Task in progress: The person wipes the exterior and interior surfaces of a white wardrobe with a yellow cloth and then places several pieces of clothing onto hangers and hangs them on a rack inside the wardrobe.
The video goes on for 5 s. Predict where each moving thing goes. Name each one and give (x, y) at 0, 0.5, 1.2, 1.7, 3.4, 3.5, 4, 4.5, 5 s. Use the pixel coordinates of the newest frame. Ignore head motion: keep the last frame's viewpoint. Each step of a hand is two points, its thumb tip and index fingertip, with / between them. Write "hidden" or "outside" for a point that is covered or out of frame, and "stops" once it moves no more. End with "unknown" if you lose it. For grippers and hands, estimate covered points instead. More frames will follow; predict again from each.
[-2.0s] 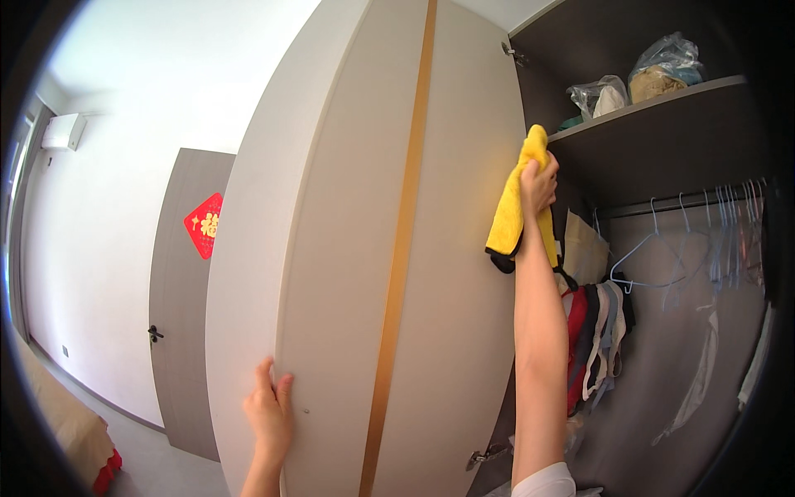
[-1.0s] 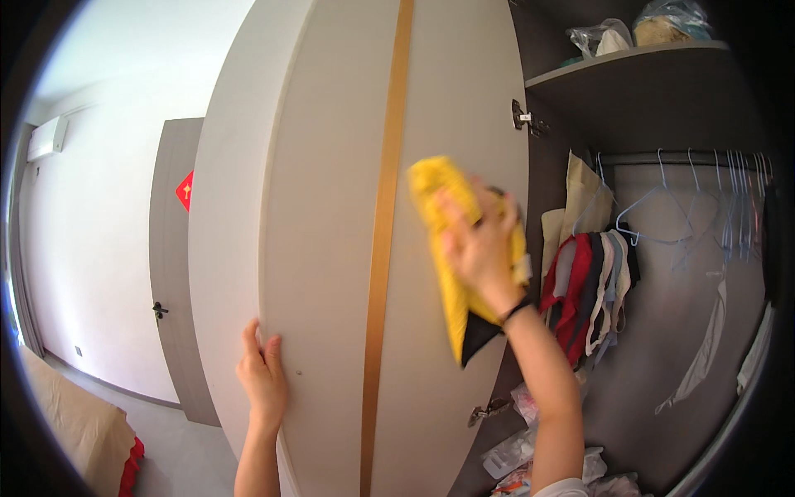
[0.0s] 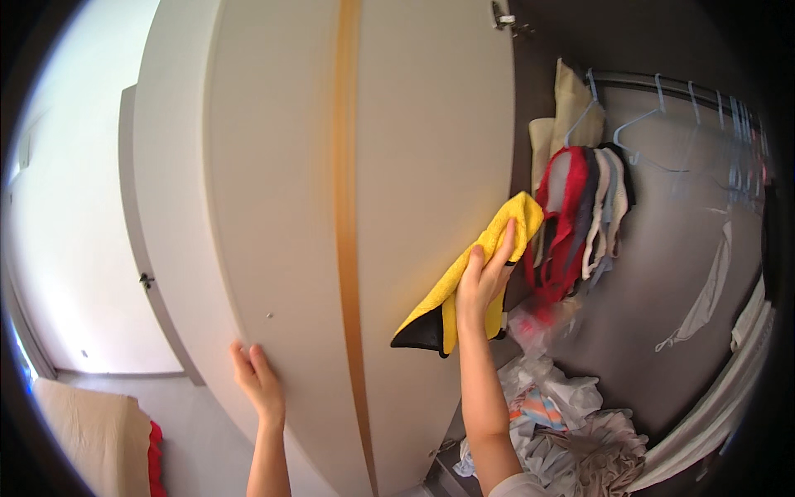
yellow cloth with black trim: (470, 276) (305, 391) (426, 367) (483, 349) (436, 419) (428, 436) (401, 404) (374, 457) (399, 457)
left hand: (255, 346)/(249, 337) (220, 395)/(248, 363) (278, 400)/(278, 407) (277, 403)/(276, 405) (293, 426)/(293, 428) (292, 426)/(293, 428) (290, 427)/(293, 428) (298, 447)/(299, 437) (305, 458)/(302, 461)
right hand: (475, 247)/(511, 219) (285, 402)/(269, 381) (410, 364)/(435, 343) (487, 329)/(508, 307) (436, 405)/(449, 393) (434, 411)/(431, 407) (388, 393)/(420, 384) (360, 460)/(363, 445) (420, 450)/(414, 443)

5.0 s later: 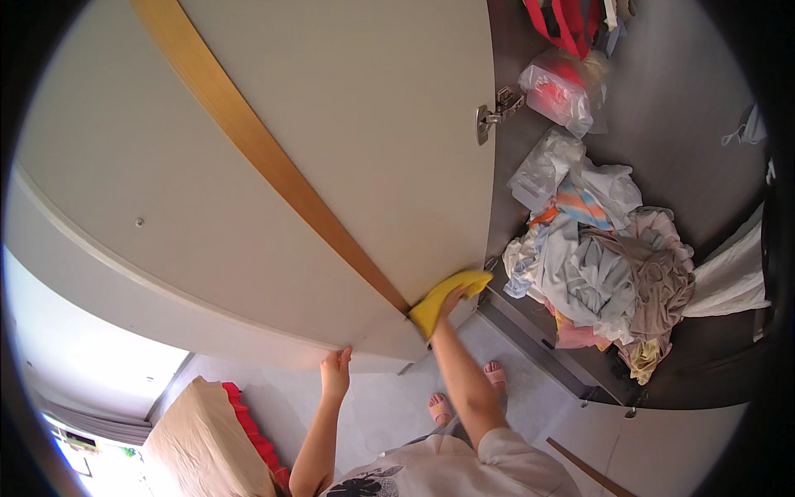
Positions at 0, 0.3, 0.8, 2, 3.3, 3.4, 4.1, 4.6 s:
yellow cloth with black trim: (443, 298) (367, 371) (494, 256) (433, 317) (185, 298) (181, 302) (310, 361) (557, 378)
left hand: (347, 348)/(346, 351) (347, 351)/(347, 355) (348, 354)/(346, 363) (355, 349)/(350, 356) (263, 372)/(271, 363) (263, 376)/(271, 366) (315, 379)/(327, 385) (525, 363)/(518, 321)
right hand: (463, 284)/(453, 275) (379, 340)/(361, 335) (497, 242)/(503, 236) (443, 291)/(448, 289) (186, 323)/(168, 319) (179, 331)/(158, 327) (332, 388)/(305, 375) (551, 365)/(565, 319)

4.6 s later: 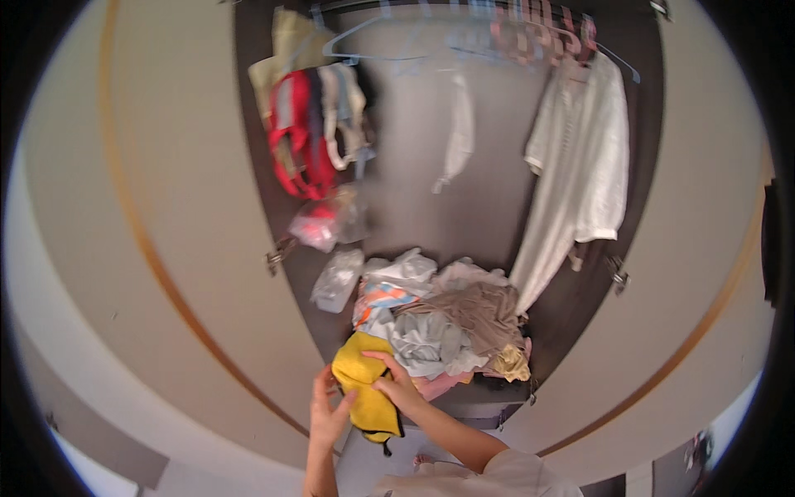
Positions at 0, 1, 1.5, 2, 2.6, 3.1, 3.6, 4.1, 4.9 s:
yellow cloth with black trim: (369, 383) outside hidden hidden hidden hidden hidden hidden hidden
beige sleeveless dress: (482, 313) (482, 313) (482, 313) (482, 313) (482, 313) (482, 313) (482, 313) (446, 275) (368, 310)
left hand: (354, 392)/(333, 368) outside outside outside (432, 437)/(441, 432) (422, 378)/(427, 373) (393, 387)/(399, 385) (404, 336)/(394, 320) (354, 350)/(335, 331)
right hand: (375, 387)/(364, 355) outside unknown

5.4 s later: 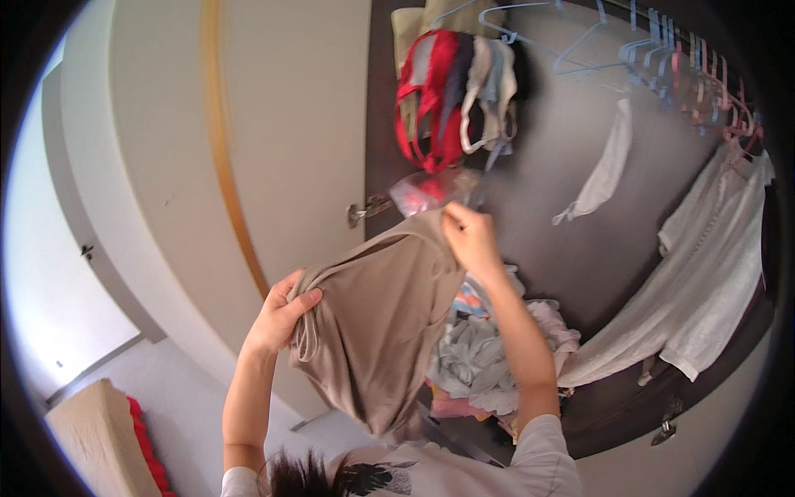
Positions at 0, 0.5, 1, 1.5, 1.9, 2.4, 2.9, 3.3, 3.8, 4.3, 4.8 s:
beige sleeveless dress: (379, 323) (428, 325) (567, 290) (631, 296) (641, 305) (643, 310) (626, 310) (506, 331) (377, 337) (355, 328) (381, 369)
pink hanger: hidden hidden hidden (748, 142) hidden hidden hidden (554, 356) (456, 328) (438, 321) (452, 306)
left hand: (327, 298)/(330, 285) (464, 264)/(464, 253) (610, 203)/(605, 193) (677, 217)/(671, 204) (691, 231)/(686, 218) (696, 240)/(692, 226) (669, 241)/(663, 229) (530, 244)/(529, 237) (395, 263)/(401, 255) (377, 282)/(387, 278) (321, 341)/(327, 319)
right hand: (446, 216)/(449, 220) (641, 206)/(628, 201) unknown

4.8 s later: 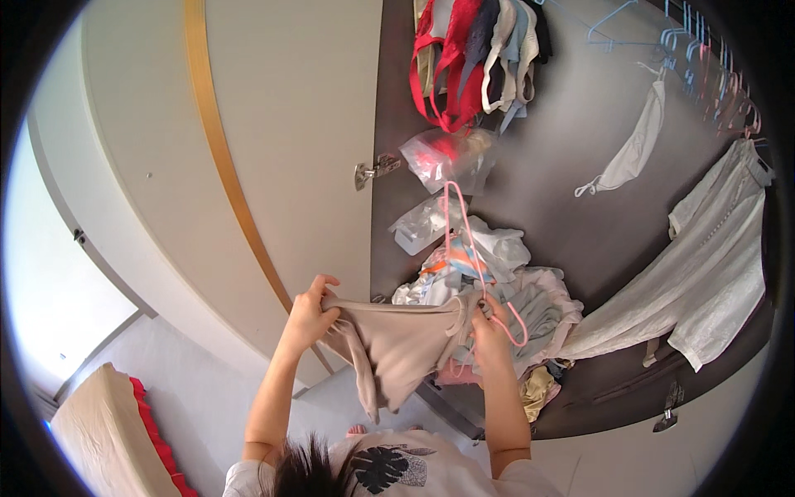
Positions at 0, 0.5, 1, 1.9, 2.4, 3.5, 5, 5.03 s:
beige sleeveless dress: (397, 342) (467, 366) (459, 367) (412, 373) (433, 343) (412, 327) (422, 395) (424, 395)
pink hanger: (470, 273) (485, 286) (505, 288) (455, 348) (467, 301) (496, 273) (491, 318) (497, 319)
left hand: (331, 311)/(338, 287) (375, 322)/(380, 320) (414, 354)/(417, 350) (423, 309)/(428, 302) (446, 356)/(440, 334) (359, 373)/(349, 354) (462, 291)/(471, 260) (473, 296)/(484, 269)
right hand: (469, 304)/(469, 292) (496, 323)/(500, 310) (513, 325)/(513, 313) (455, 361)/(453, 357) (469, 311)/(462, 308) (535, 242)/(525, 240) (507, 300)/(485, 283) (515, 306)/(495, 288)

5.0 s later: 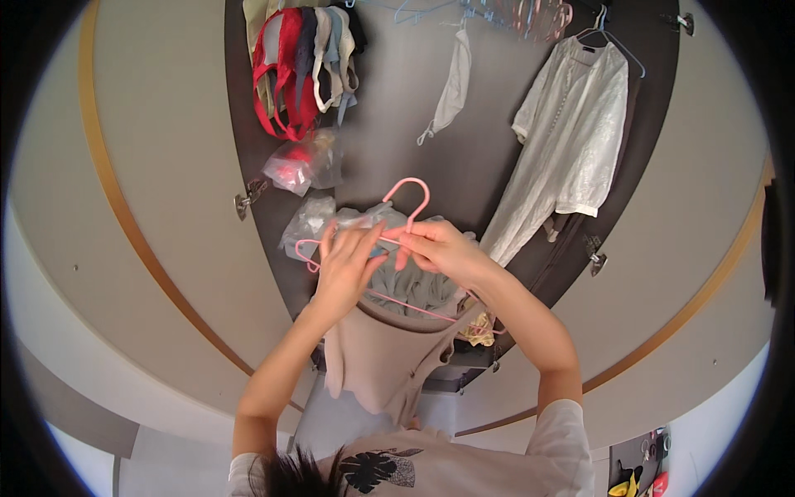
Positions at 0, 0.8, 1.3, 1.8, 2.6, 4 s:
beige sleeveless dress: (385, 354) (532, 273) (571, 188) (555, 147) (547, 160) (547, 160)
pink hanger: (400, 258) (590, 118) (608, 30) (598, 32) (597, 52) (597, 52)
pink hanger: hidden (562, 16) (562, 16) (562, 16) (567, 27) (483, 270)
left hand: (372, 251)/(369, 225) (531, 178)/(504, 151) (527, 198)/(516, 190) (537, 187)/(534, 175) (525, 162)/(531, 158) (464, 295)/(466, 290)
right hand: (406, 238)/(385, 234) (675, 164)/(665, 177) (648, 36)/(646, 49) (623, 37)/(624, 44) (566, 18)/(575, 26) (474, 298)/(479, 292)

